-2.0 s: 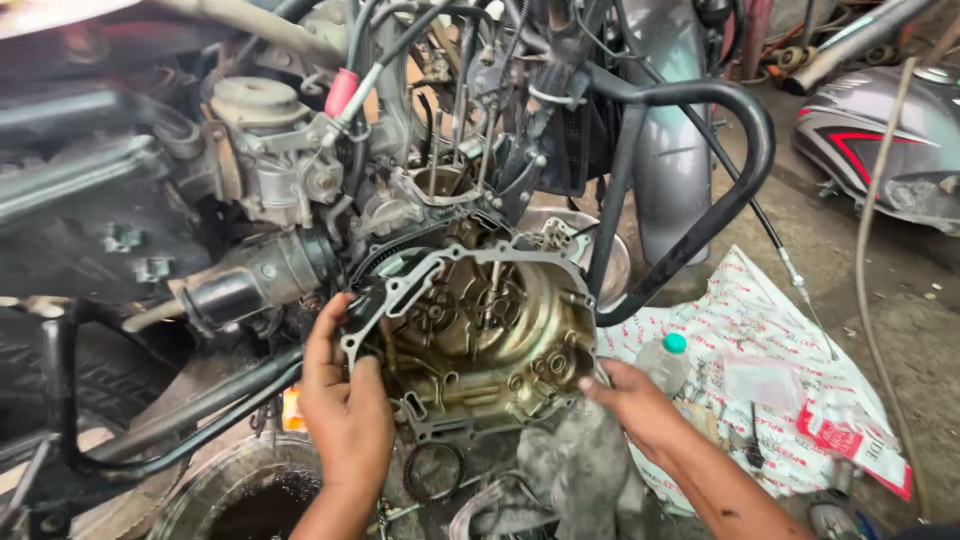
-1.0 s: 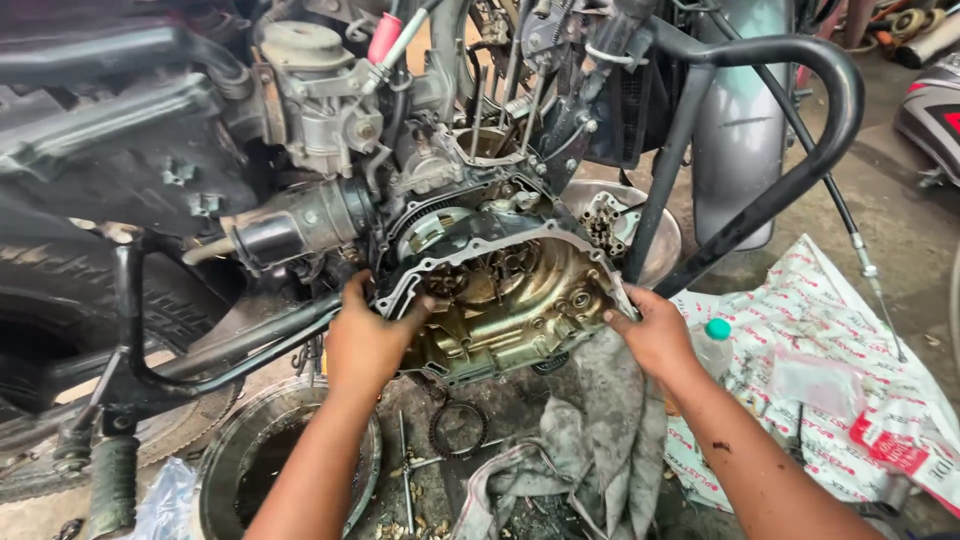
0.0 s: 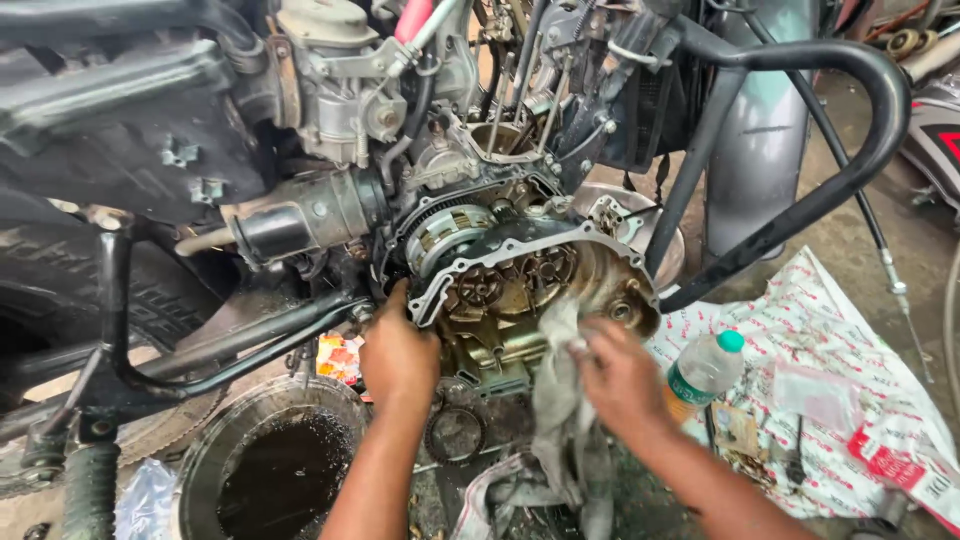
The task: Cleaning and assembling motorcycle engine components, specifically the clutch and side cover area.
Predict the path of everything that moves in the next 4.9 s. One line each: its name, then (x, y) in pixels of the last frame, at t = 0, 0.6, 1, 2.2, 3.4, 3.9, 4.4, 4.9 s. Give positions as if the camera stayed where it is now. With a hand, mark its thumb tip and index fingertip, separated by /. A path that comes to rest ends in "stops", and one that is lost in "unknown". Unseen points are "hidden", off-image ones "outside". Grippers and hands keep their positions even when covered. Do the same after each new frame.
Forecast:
metal clutch side cover: (533, 307) (534, 303) (537, 308) (536, 303) (549, 322) (549, 319) (549, 321) (538, 319)
grey cleaning rag: (567, 428) (530, 409) (525, 407) (545, 438) (544, 446) (550, 428) (517, 460) (564, 493)
left hand: (418, 331)/(400, 280) (423, 326)/(404, 278) (424, 332)/(406, 283) (431, 329)/(407, 282) (443, 328)/(421, 293) (446, 326)/(422, 294) (448, 324)/(422, 292) (429, 322)/(422, 276)
right hand: (568, 363)/(561, 342) (525, 377)/(542, 345) (540, 370)/(536, 344) (508, 356)/(526, 291) (507, 369)/(497, 333) (525, 367)/(511, 342) (528, 428)/(504, 400) (675, 530)/(667, 519)

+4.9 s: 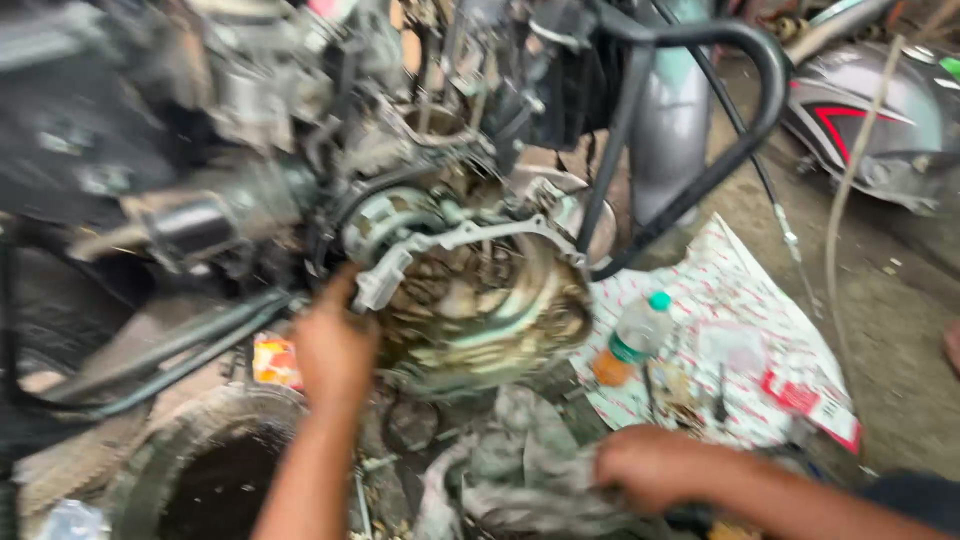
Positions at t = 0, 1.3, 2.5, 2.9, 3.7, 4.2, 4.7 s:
metal clutch side cover: (477, 305) (568, 467) (483, 499) (485, 498) (464, 505) (461, 464) (456, 401)
grey cleaning rag: (518, 472) (782, 406) hidden (779, 441) (717, 415) hidden hidden
left hand: (366, 318)/(355, 270) (455, 458)/(449, 455) (418, 488)/(400, 474) (422, 483)/(397, 472) (406, 528)/(376, 522) unknown
right hand: (622, 492)/(614, 483) (772, 411)/(748, 405) unknown

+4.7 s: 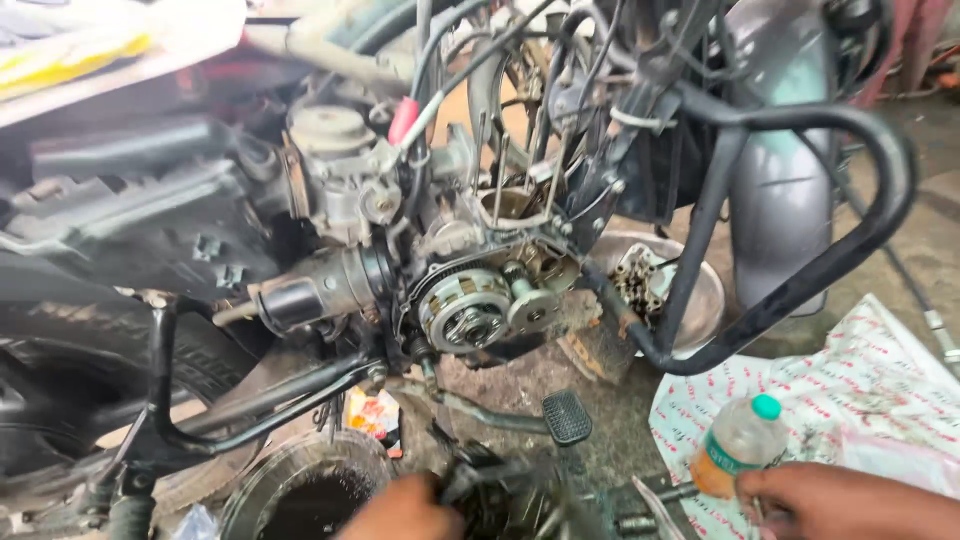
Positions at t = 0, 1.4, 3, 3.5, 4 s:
metal clutch side cover: (502, 498) (557, 396) (573, 397) stops
flat metal ring wrench: (759, 513) (687, 456) hidden hidden (780, 494)
left hand: (434, 522)/(420, 502) (466, 436)/(446, 421) (506, 446)/(462, 404) (483, 457)/(424, 445) outside/(648, 530)
right hand: (778, 537)/(774, 520) (701, 468)/(686, 453) unknown

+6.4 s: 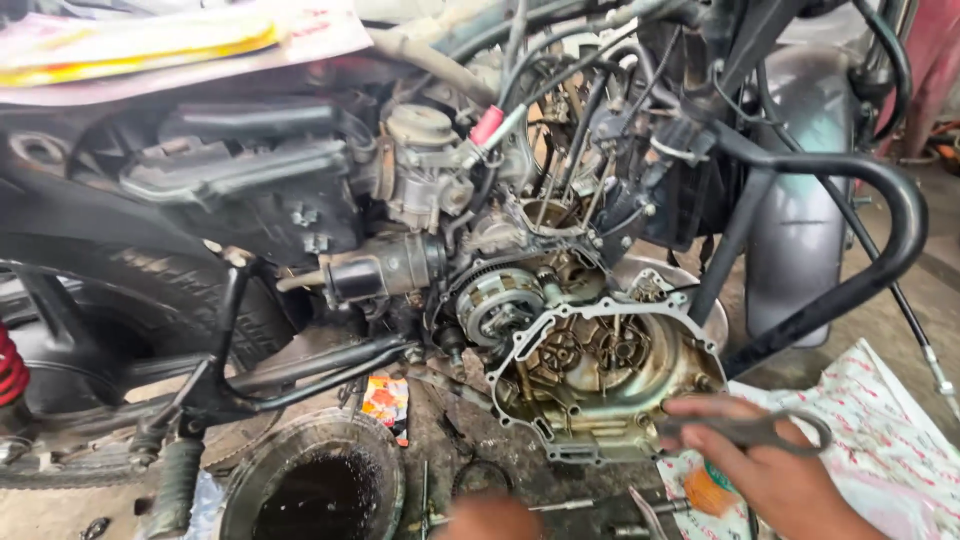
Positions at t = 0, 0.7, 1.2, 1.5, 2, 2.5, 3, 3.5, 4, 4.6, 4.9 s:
metal clutch side cover: (607, 378) (604, 388) (613, 385) (601, 386) (583, 394) (579, 395) (576, 393) (573, 391) (568, 393) (574, 404) (579, 407)
flat metal ring wrench: (746, 432) (624, 335) (612, 348) (610, 332) (547, 318) (521, 339) (527, 337) (526, 332) (717, 357) (596, 332) (584, 338)
right hand: (681, 431)/(668, 412) (593, 330)/(593, 318) (581, 334)/(582, 325) (572, 325)/(570, 315) (505, 324)/(506, 318) (493, 339)/(493, 333) (487, 346)/(487, 341) (490, 337)/(489, 330) (665, 341)/(659, 332) (541, 332)/(542, 330) (539, 325)/(540, 320)

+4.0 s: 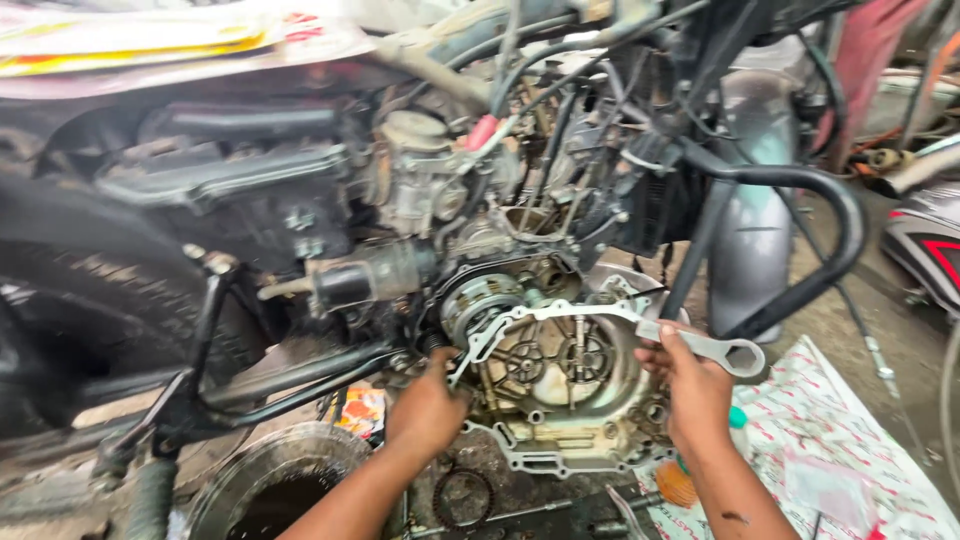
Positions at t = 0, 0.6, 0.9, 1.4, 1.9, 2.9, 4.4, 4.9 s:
metal clutch side cover: (567, 386) (572, 396) (579, 398) (574, 400) (579, 396) (580, 402) (550, 386) (552, 385)
flat metal ring wrench: (702, 345) (591, 326) (580, 332) (585, 327) (590, 320) (683, 349) (742, 437) (719, 468)
left hand: (467, 395)/(457, 350) (463, 389)/(448, 358) (501, 363)/(450, 363) (500, 352)/(450, 364) (500, 352)/(450, 361) (507, 369)/(467, 370) (448, 385)/(429, 364) (450, 383)/(432, 362)
right hand: (654, 332)/(647, 325) (539, 328)/(538, 326) (537, 321)/(537, 316) (544, 321)/(543, 318) (544, 320)/(547, 320) (643, 328)/(637, 310) (730, 414)/(709, 394) (685, 454)/(681, 443)

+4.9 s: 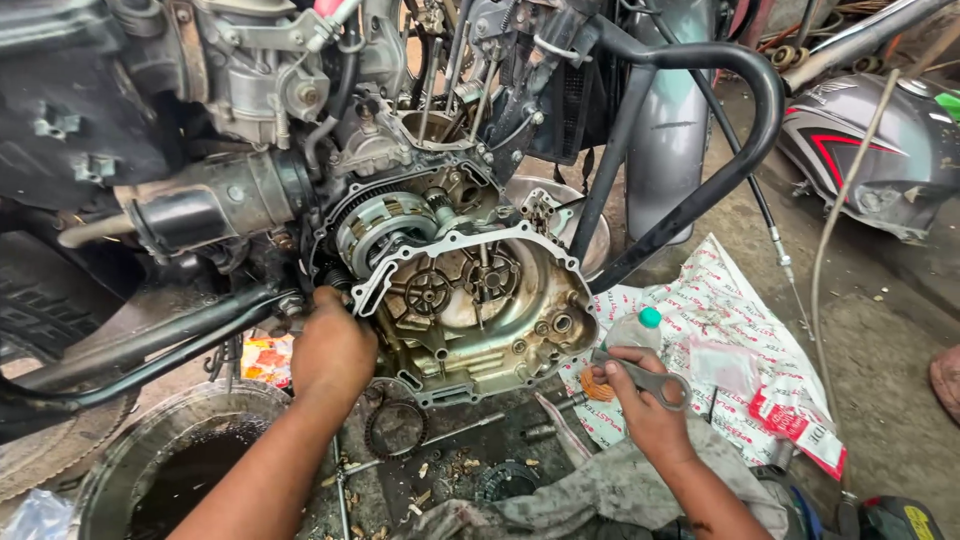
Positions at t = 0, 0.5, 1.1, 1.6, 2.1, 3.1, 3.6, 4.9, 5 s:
metal clutch side cover: (473, 315) (475, 314) (476, 313) (475, 318) (477, 320) (488, 326) stops
flat metal ring wrench: (645, 378) (637, 373) (632, 375) (639, 368) (625, 301) (531, 265) (480, 277) (437, 295) (437, 299)
right hand: (612, 369)/(609, 358) (606, 369)/(601, 353) (604, 365)/(602, 348) (610, 362)/(611, 348) (606, 281)/(592, 272) (497, 256)/(492, 249) (456, 269)/(449, 260) (392, 310)/(385, 292) (396, 299)/(391, 282)

